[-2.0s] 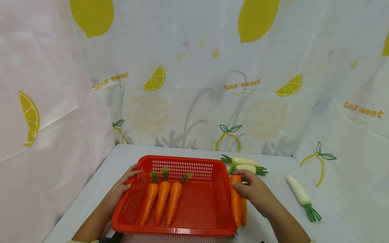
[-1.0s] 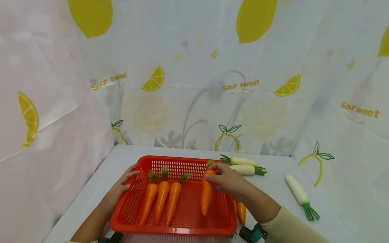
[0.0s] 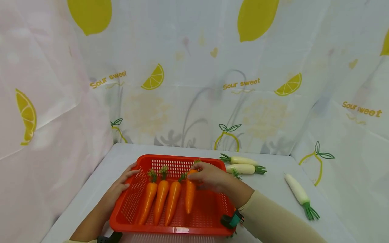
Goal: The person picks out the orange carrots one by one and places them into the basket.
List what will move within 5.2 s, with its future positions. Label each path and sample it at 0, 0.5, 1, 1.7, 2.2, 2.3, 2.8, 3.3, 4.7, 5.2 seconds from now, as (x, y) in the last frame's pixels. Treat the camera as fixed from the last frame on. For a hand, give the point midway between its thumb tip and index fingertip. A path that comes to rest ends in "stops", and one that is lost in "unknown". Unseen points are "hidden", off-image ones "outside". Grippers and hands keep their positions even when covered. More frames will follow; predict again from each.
orange carrot: (190, 191) (185, 194) (187, 200) stops
right hand: (185, 174) (180, 179) (182, 185) (181, 189) (180, 189) (180, 189) (180, 187) (184, 183) (212, 174) (229, 175)

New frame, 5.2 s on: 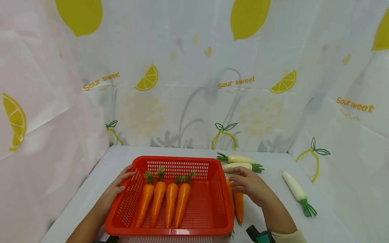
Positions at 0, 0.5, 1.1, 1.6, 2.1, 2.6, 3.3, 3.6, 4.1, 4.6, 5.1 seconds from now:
right hand: (226, 175) (234, 181) (238, 183) (235, 185) (232, 187) (232, 188) (234, 187) (235, 186) (236, 185) (236, 185) (235, 182)

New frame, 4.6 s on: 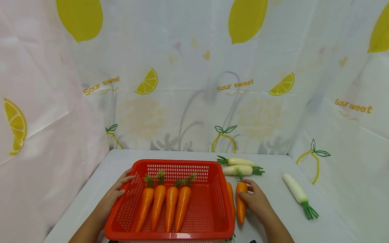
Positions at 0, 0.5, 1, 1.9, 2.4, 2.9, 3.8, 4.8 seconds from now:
orange carrot: (241, 202) (240, 200) (238, 198) (233, 192) (229, 188) (220, 189) (207, 189) (199, 199)
right hand: (237, 187) (235, 185) (233, 182) (227, 176) (221, 173) (213, 175) (198, 179) (191, 189)

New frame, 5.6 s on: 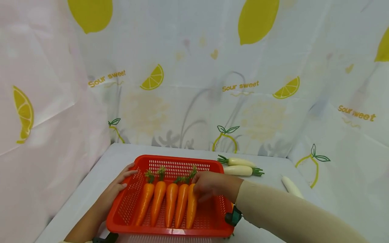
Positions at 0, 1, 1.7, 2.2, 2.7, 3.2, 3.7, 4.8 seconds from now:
right hand: (189, 191) (187, 191) (189, 186) (193, 181) (205, 179) (215, 178) (224, 177) (229, 187)

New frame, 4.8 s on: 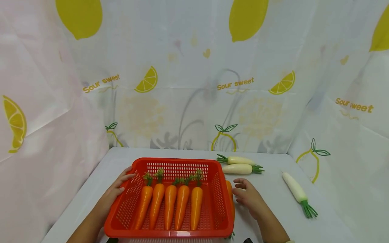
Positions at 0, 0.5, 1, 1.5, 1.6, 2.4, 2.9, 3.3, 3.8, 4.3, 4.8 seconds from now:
right hand: (229, 186) (227, 187) (222, 184) (221, 185) (221, 185) (224, 184) (226, 184) (227, 183) (228, 183) (228, 181) (230, 178)

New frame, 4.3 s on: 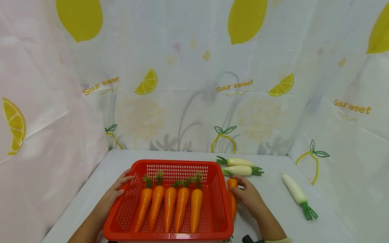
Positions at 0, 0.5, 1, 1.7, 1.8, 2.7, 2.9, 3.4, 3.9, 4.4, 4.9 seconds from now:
orange carrot: (233, 198) (235, 196) (235, 193) (230, 193) (228, 193) (218, 194) (217, 194) (210, 197) (207, 199) (208, 200) (209, 202)
right hand: (228, 183) (229, 180) (231, 176) (225, 175) (223, 175) (212, 177) (210, 178) (202, 181) (199, 184) (198, 186) (199, 189)

